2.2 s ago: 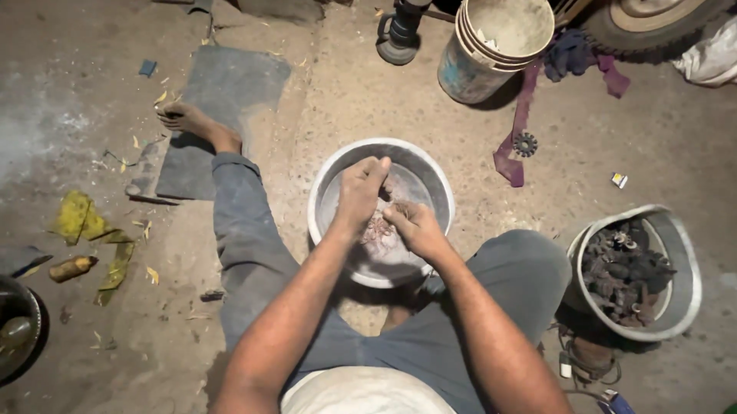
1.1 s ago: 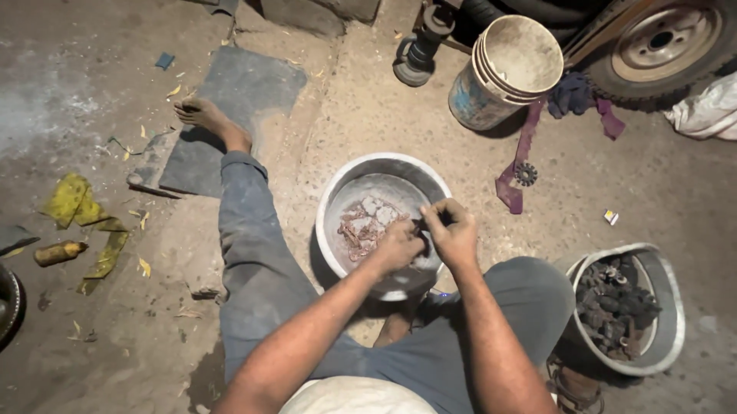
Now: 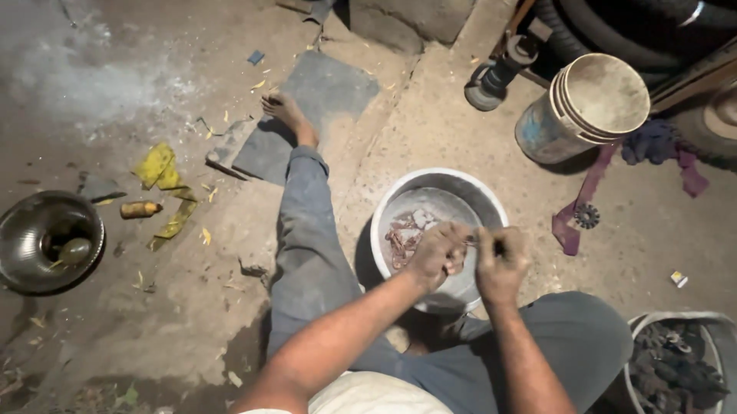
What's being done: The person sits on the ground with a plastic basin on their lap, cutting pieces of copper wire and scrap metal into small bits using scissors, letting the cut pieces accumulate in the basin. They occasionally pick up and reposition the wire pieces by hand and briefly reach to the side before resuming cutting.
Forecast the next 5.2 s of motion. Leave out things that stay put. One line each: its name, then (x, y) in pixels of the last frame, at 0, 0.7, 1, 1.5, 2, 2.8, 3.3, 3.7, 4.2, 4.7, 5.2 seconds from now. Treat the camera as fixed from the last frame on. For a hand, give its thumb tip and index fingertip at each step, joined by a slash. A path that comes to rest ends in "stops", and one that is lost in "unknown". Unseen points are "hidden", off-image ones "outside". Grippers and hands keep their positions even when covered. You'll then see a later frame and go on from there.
tangled copper wire bundle: (463, 244) (428, 236) (424, 237) (414, 234) (412, 231) (469, 233) (450, 223) (436, 239) (432, 241) (411, 237) (435, 235)
left hand: (473, 225)/(472, 232) (419, 179)/(424, 194) (446, 219)/(441, 211) (427, 224)/(431, 221) (427, 216)/(429, 216) (495, 201)/(476, 219) unknown
right hand: (482, 228)/(489, 239) (457, 234)/(425, 243) (410, 256)/(404, 251) (454, 220)/(462, 226) (438, 202)/(441, 207) (474, 239)/(477, 224) (429, 243)/(427, 234) (437, 229)/(436, 227) (440, 225)/(445, 233) (413, 250)/(420, 249) (431, 237)/(433, 233)

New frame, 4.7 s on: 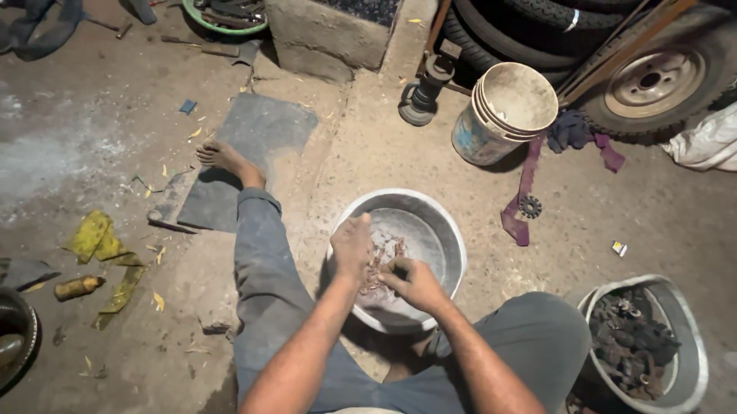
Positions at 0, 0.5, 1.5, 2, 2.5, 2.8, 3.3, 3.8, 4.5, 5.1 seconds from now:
tangled copper wire bundle: (373, 260) (396, 254) (393, 253) (386, 252) (381, 252) (377, 255) (390, 262) (378, 266) (383, 280) (382, 277)
left hand: (372, 210)/(372, 213) (403, 266)/(397, 213) (400, 239)/(402, 233) (364, 209)/(382, 234) (379, 231)/(393, 212) (376, 233)/(370, 217) (392, 263)/(395, 253) (376, 255)/(378, 242) (389, 266)/(393, 262) (386, 262)/(388, 260)
right hand: (377, 272)/(384, 269) (391, 257)/(393, 252) (390, 247)/(389, 248) (396, 234)/(393, 235) (376, 258)/(376, 267) (380, 257)/(383, 258) (396, 255)/(400, 252) (383, 272)/(382, 252) (381, 293)/(388, 269) (379, 265)/(388, 268)

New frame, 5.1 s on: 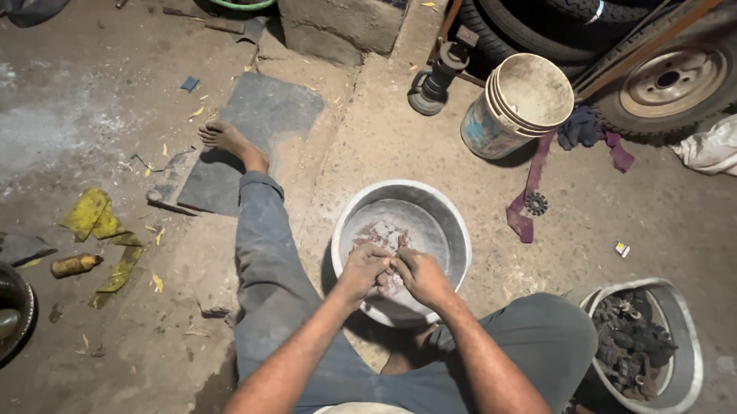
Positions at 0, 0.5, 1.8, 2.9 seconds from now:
left hand: (393, 255)/(394, 253) (390, 281)/(392, 271) (388, 272)/(394, 276) (386, 286)/(391, 277)
right hand: (386, 259)/(395, 261) (380, 270)/(385, 266) (384, 266)/(384, 247) (376, 269)/(378, 273)

